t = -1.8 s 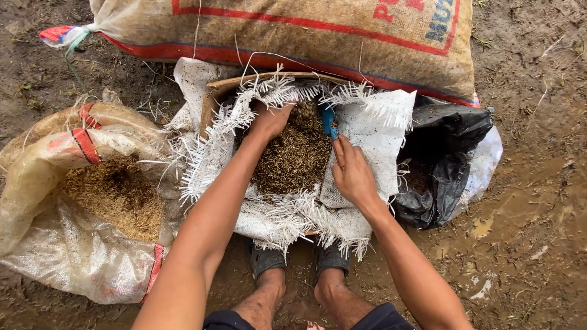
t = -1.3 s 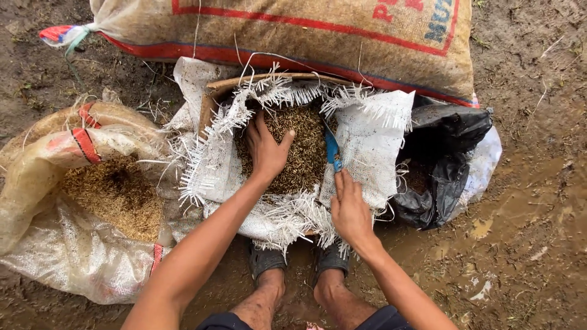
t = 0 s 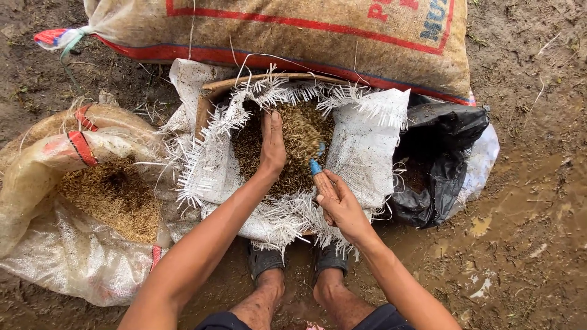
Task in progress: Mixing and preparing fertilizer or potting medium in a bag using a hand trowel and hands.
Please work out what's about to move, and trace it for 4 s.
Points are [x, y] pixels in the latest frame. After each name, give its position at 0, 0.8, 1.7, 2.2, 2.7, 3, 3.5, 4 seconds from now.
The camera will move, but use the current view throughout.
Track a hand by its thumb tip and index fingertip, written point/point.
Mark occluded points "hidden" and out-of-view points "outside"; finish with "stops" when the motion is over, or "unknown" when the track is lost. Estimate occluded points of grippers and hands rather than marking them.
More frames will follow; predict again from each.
blue hand trowel with wooden handle: [315, 166] [345, 154] [325, 142] [335, 155] [324, 137] [327, 145] [322, 166] [325, 160]
left hand: [273, 116]/[267, 111] [262, 121]/[258, 120] [283, 113]/[267, 110] [267, 104]/[270, 116] [301, 116]/[287, 117] [283, 97]/[279, 107] [284, 131]/[276, 115] [276, 133]/[259, 121]
right hand: [319, 197]/[325, 172] [344, 194]/[354, 162] [327, 177]/[335, 150] [337, 195]/[344, 166] [325, 171]/[330, 144] [332, 181]/[338, 153] [333, 203]/[330, 175] [321, 204]/[332, 173]

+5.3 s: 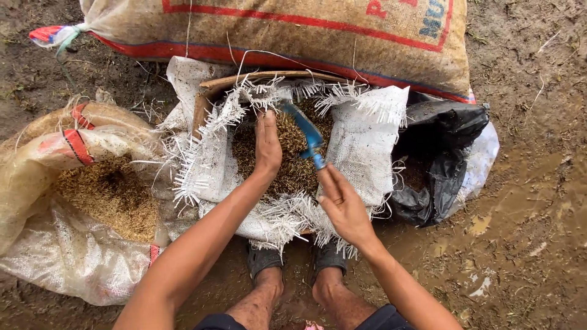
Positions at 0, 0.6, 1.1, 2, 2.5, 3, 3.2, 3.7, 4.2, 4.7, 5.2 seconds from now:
blue hand trowel with wooden handle: [316, 157] [347, 175] [339, 186] [323, 172] [340, 158] [338, 158] [329, 157] [332, 153] [343, 148] [331, 135] [346, 160]
left hand: [265, 119]/[265, 112] [303, 200]/[299, 203] [287, 174]/[287, 172] [281, 190]/[271, 190] [275, 155]/[273, 154] [285, 136]/[245, 117] [293, 126]/[254, 115] [257, 116]/[261, 117] [259, 114]/[256, 116] [280, 100]/[260, 104] [268, 127]/[245, 118]
right hand: [320, 198]/[330, 167] [363, 210]/[369, 189] [362, 199]/[355, 184] [334, 174]/[334, 175] [361, 187]/[362, 166] [352, 175]/[359, 166] [343, 174]/[348, 166] [347, 174]/[352, 162] [353, 186]/[361, 166] [334, 163]/[346, 145] [351, 193]/[361, 174]

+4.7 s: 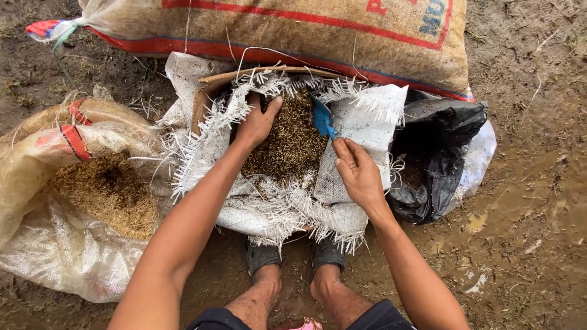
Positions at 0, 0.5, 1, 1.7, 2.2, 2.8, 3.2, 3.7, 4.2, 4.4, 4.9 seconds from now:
blue hand trowel with wooden handle: [331, 132] [346, 157] [321, 154] [321, 155] [342, 149] [326, 139] [337, 157] [317, 152] [320, 151] [320, 157] [328, 133]
left hand: [280, 97]/[259, 101] [268, 124]/[245, 115] [281, 109]/[259, 107] [257, 115]/[264, 116] [261, 118]/[251, 112] [263, 100]/[251, 110] [273, 118]/[254, 108] [281, 111]/[262, 114] [259, 113]/[246, 117] [256, 116]/[247, 116] [284, 106]/[273, 102]
right hand: [334, 160]/[345, 142] [351, 190]/[361, 171] [335, 175]/[340, 165] [334, 177]/[335, 164] [346, 192]/[357, 166] [332, 174]/[340, 152] [339, 191]/[349, 172] [328, 175]/[329, 164] [327, 192]/[336, 168] [329, 197]/[336, 174] [331, 165]/[344, 148]

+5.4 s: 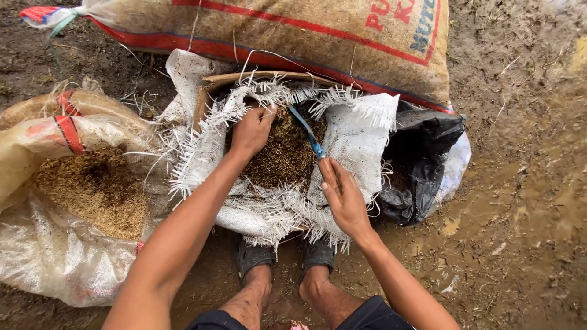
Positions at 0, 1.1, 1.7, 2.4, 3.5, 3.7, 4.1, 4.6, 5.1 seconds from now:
blue hand trowel with wooden handle: [317, 149] [332, 168] [298, 168] [311, 161] [313, 165] [315, 171] [324, 165] [308, 171] [319, 169]
left hand: [274, 106]/[276, 119] [272, 139]/[254, 119] [284, 128]/[254, 127] [264, 111]/[266, 119] [285, 131]/[278, 131] [268, 151]/[264, 143] [274, 136]/[243, 122] [279, 124]/[264, 129] [253, 118]/[256, 113]
right hand: [324, 186]/[333, 163] [326, 196]/[338, 179] [301, 184]/[306, 171] [313, 201]/[323, 173] [321, 204]/[327, 180] [322, 210]/[328, 186] [324, 193]/[336, 175] [317, 189]/[313, 177] [317, 204]/[331, 177]

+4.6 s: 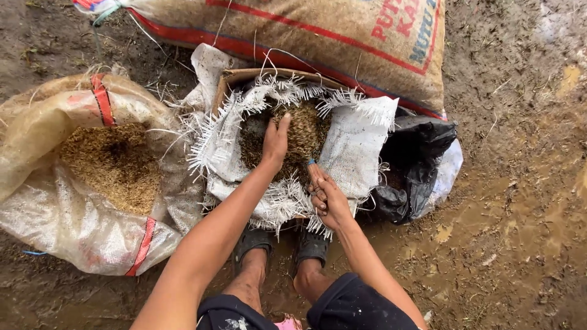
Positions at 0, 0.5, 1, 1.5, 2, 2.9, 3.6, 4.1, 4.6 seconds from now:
blue hand trowel with wooden handle: [311, 162] [322, 158] [334, 167] [332, 187] [331, 160] [345, 134] [334, 126] [328, 124] [336, 131]
left hand: [289, 113]/[273, 121] [266, 106]/[267, 105] [290, 186]/[283, 190] [283, 169]/[278, 170] [285, 149]/[271, 151] [269, 99]/[260, 93] [287, 105]/[269, 109] [295, 100]/[282, 113] [300, 94]/[287, 109]
right hand: [318, 179]/[316, 170] [318, 190]/[332, 167] [342, 201]/[351, 181] [352, 209]/[350, 192] [344, 175]/[344, 162] [346, 159]/[353, 144] [334, 153]/[342, 139] [332, 150]/[339, 136] [335, 159]/[343, 144]

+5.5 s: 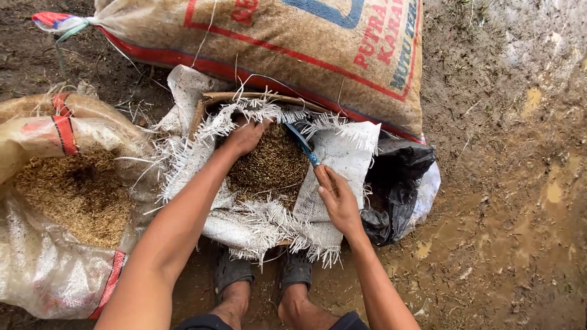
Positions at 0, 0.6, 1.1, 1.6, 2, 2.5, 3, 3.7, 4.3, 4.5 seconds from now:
blue hand trowel with wooden handle: [312, 158] [317, 166] [316, 170] [317, 175] [308, 170] [297, 190] [321, 178] [304, 183] [309, 181] [328, 176]
left hand: [268, 116]/[256, 128] [260, 140]/[247, 130] [257, 127]/[257, 137] [258, 147]/[251, 136] [268, 146]/[236, 139] [250, 131]/[246, 136] [264, 141]/[242, 134] [252, 129]/[251, 132] [263, 135]/[246, 132] [262, 137]/[248, 135]
right hand: [318, 191]/[325, 173] [321, 193]/[328, 178] [322, 202]/[332, 182] [325, 208]/[332, 192] [317, 197]/[322, 185] [304, 225]/[309, 204] [320, 209]/[330, 193] [312, 218]/[319, 197] [317, 212]/[321, 195] [325, 205]/[337, 190]

